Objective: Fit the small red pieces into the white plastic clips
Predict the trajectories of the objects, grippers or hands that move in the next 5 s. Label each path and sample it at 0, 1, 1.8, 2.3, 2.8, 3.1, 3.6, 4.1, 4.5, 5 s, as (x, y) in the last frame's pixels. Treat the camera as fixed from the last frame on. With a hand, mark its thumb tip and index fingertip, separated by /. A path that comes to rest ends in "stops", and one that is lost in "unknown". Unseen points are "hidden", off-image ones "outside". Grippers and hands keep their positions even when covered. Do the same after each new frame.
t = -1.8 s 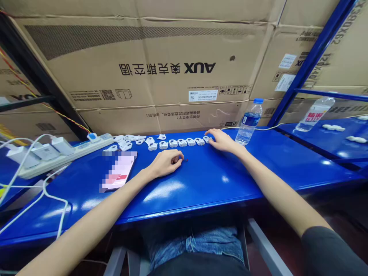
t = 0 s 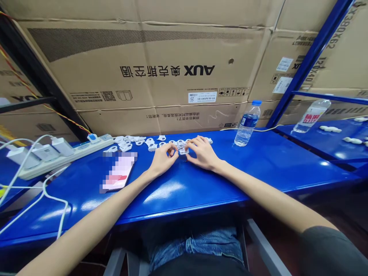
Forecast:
white plastic clip: (182, 146) (198, 139) hidden hidden hidden hidden hidden hidden hidden hidden
white plastic clip: (190, 143) (190, 143) (190, 143) (185, 140) (182, 145) (181, 146) (182, 146) (188, 139) (190, 141) (191, 142)
left hand: (177, 152)/(178, 153) (179, 162)/(181, 162) (178, 161)/(181, 161) (178, 154)/(179, 152) (177, 152)/(178, 151) (177, 152)/(178, 152) (178, 152)/(178, 153) (180, 156)/(180, 158) (180, 160)/(181, 161) (179, 161)/(182, 162)
right hand: (187, 154)/(185, 151) (201, 140)/(200, 139) (195, 146)/(192, 144) (192, 146)/(189, 144) (188, 150)/(185, 148) (188, 151)/(184, 149) (187, 151)/(184, 149) (193, 145)/(190, 143) (194, 144)/(193, 142) (196, 144)/(192, 142)

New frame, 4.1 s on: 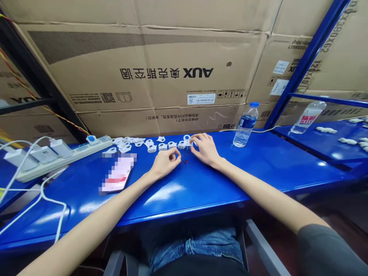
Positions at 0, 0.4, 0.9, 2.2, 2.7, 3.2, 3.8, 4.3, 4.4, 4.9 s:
left hand: (180, 157)/(179, 159) (180, 161)/(180, 162) (179, 162)/(181, 163) (172, 153)/(173, 152) (174, 148)/(173, 147) (173, 148)/(173, 149) (172, 147)/(172, 150) (178, 154)/(178, 156) (178, 156)/(179, 158) (179, 160)/(181, 161)
right hand: (192, 146)/(190, 144) (194, 145)/(192, 143) (195, 145)/(192, 143) (184, 145)/(182, 144) (183, 145)/(180, 143) (183, 145)/(179, 144) (182, 147)/(179, 145) (186, 145)/(184, 144) stops

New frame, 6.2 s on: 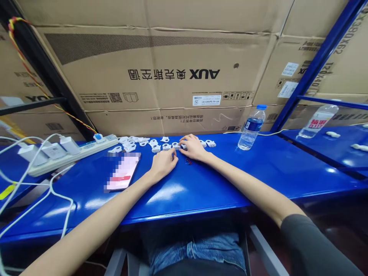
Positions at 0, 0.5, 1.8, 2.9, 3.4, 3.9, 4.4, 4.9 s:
white plastic clip: (175, 146) (178, 140) (180, 145) (184, 144) (178, 145) (177, 146) (177, 146) hidden
left hand: (174, 156)/(175, 156) (172, 151)/(174, 151) (175, 149)/(175, 151) (183, 163)/(184, 163) (182, 160)/(181, 162) (178, 159)/(179, 159) (176, 157)/(176, 158) (169, 151)/(168, 153)
right hand: (179, 149)/(179, 146) (183, 144)/(182, 143) (185, 149)/(183, 149) (188, 147)/(187, 146) (181, 146)/(181, 146) (180, 147)/(180, 147) (181, 146)/(180, 145) (170, 149)/(169, 146)

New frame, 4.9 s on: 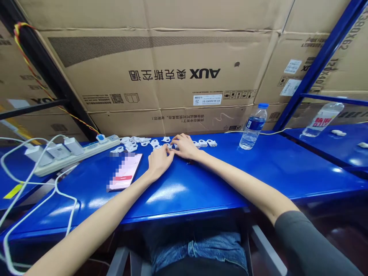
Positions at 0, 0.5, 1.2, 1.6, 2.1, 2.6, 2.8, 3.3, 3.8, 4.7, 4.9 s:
white plastic clip: (169, 143) (171, 139) (182, 143) (182, 143) (181, 144) (187, 142) (187, 141) (180, 142) (169, 145) hidden hidden
left hand: (170, 151)/(169, 153) (171, 146)/(171, 149) (178, 149)/(177, 149) (177, 148)/(177, 148) (177, 149)/(177, 150) (182, 157)/(182, 158) (184, 160)/(184, 161) (182, 163)/(184, 163) (183, 166)/(183, 167) (183, 165)/(182, 166) (183, 162)/(182, 164)
right hand: (171, 149)/(170, 146) (175, 143)/(175, 142) (188, 148)/(186, 148) (188, 148)/(185, 148) (187, 149)/(184, 149) (190, 146)/(189, 146) (190, 146)/(189, 146) (186, 146)/(185, 144) (172, 145)/(172, 145) (159, 150)/(159, 148) (161, 148)/(160, 147)

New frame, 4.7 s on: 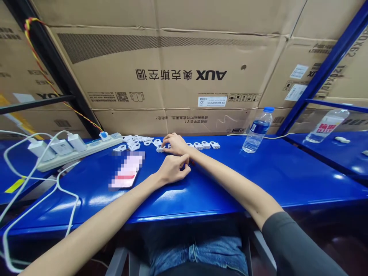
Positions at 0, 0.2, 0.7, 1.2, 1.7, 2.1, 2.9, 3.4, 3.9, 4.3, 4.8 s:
white plastic clip: (160, 149) (161, 148) (183, 143) (192, 146) (191, 149) (191, 150) (193, 149) (194, 147) (177, 141) (160, 147) (162, 148)
left hand: (186, 166)/(186, 167) (186, 163)/(185, 165) (185, 158)/(185, 159) (185, 154)/(184, 151) (185, 156)/(185, 154) (185, 157)/(184, 156) (185, 158)/(185, 158) (186, 164)/(186, 164) (192, 170)/(194, 172) (193, 174)/(193, 177) (192, 167)/(192, 169)
right hand: (162, 150)/(162, 148) (163, 148)/(163, 147) (190, 149)/(189, 147) (197, 152)/(195, 151) (195, 153)/(193, 153) (195, 154)/(193, 154) (197, 153)/(195, 152) (199, 151)/(197, 150) (182, 144)/(181, 143) (162, 148)/(163, 148) (180, 148)/(178, 145)

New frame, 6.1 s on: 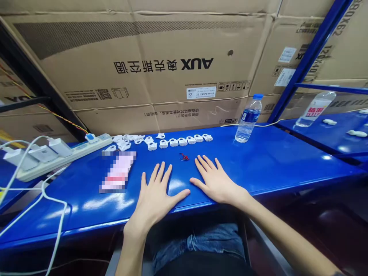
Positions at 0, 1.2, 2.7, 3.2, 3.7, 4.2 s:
small red piece: hidden hidden hidden (187, 157) (181, 149) (177, 146)
left hand: (186, 189)/(171, 166) (140, 165)/(145, 154) (180, 173)/(177, 161) (184, 158)/(187, 159) (183, 149)/(183, 150) (178, 146)/(178, 146)
right hand: (189, 179)/(193, 161) (237, 147)/(220, 138) (189, 172)/(195, 154) (205, 132)/(202, 122) (212, 137)/(207, 133) (212, 141)/(211, 138)

